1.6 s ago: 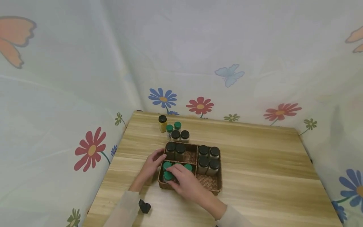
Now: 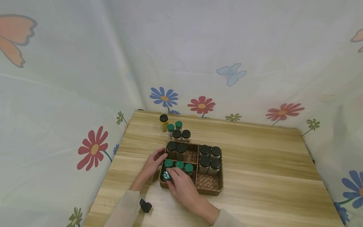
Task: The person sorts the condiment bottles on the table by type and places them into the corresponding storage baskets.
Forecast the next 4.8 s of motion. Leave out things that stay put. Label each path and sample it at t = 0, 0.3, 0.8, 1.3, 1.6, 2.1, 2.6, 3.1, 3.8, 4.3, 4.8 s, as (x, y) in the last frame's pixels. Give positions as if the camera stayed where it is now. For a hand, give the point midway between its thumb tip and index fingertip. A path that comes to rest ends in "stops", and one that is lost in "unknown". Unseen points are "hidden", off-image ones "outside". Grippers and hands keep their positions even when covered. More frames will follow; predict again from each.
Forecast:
right hand: (164, 173) (164, 173) (165, 174) (166, 171) (171, 161) (180, 137) (177, 125) (179, 124) (182, 133) stops

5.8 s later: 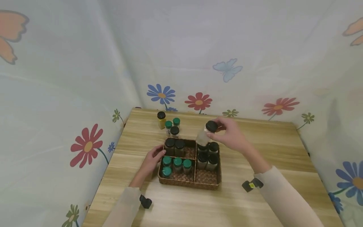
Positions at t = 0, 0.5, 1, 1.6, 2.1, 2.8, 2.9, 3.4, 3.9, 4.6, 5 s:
black-lidded jar of pale seasoning: (207, 133) (207, 159) (208, 169) (204, 173) (202, 172) (200, 173) stops
right hand: (204, 130) (203, 156) (203, 168) (199, 171) (197, 169) (196, 170) (196, 170) (196, 170) (197, 170) (203, 172) (201, 164)

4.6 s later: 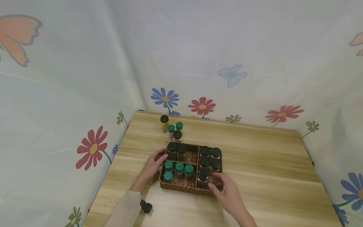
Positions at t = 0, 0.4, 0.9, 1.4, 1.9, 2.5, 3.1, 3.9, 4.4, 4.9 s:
right hand: (206, 177) (204, 168) (193, 154) (185, 139) (179, 133) (175, 134) (174, 135) (173, 134) (174, 135) (178, 135)

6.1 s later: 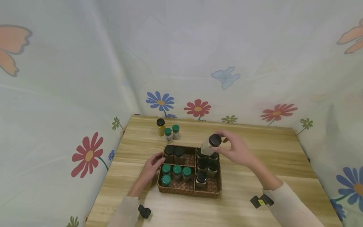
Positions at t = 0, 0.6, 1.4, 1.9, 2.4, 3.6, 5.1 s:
black-lidded jar of pale seasoning: (211, 145) (220, 159) (219, 171) (216, 176) (214, 179) (212, 180) (211, 181)
right hand: (208, 141) (216, 157) (215, 169) (211, 173) (209, 176) (207, 177) (204, 161)

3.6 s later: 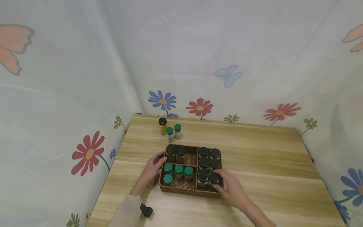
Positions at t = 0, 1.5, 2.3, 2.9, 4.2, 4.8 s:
right hand: (209, 177) (206, 161) (183, 132) (176, 125) (173, 128) (175, 130)

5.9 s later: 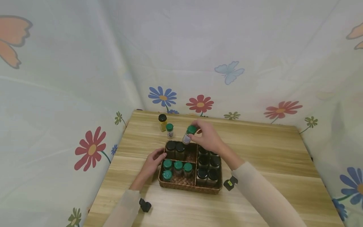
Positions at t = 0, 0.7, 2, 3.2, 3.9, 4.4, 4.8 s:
green-lidded spice bottle: (189, 134) (183, 160) (179, 176) stops
right hand: (186, 131) (180, 154) (174, 174) stops

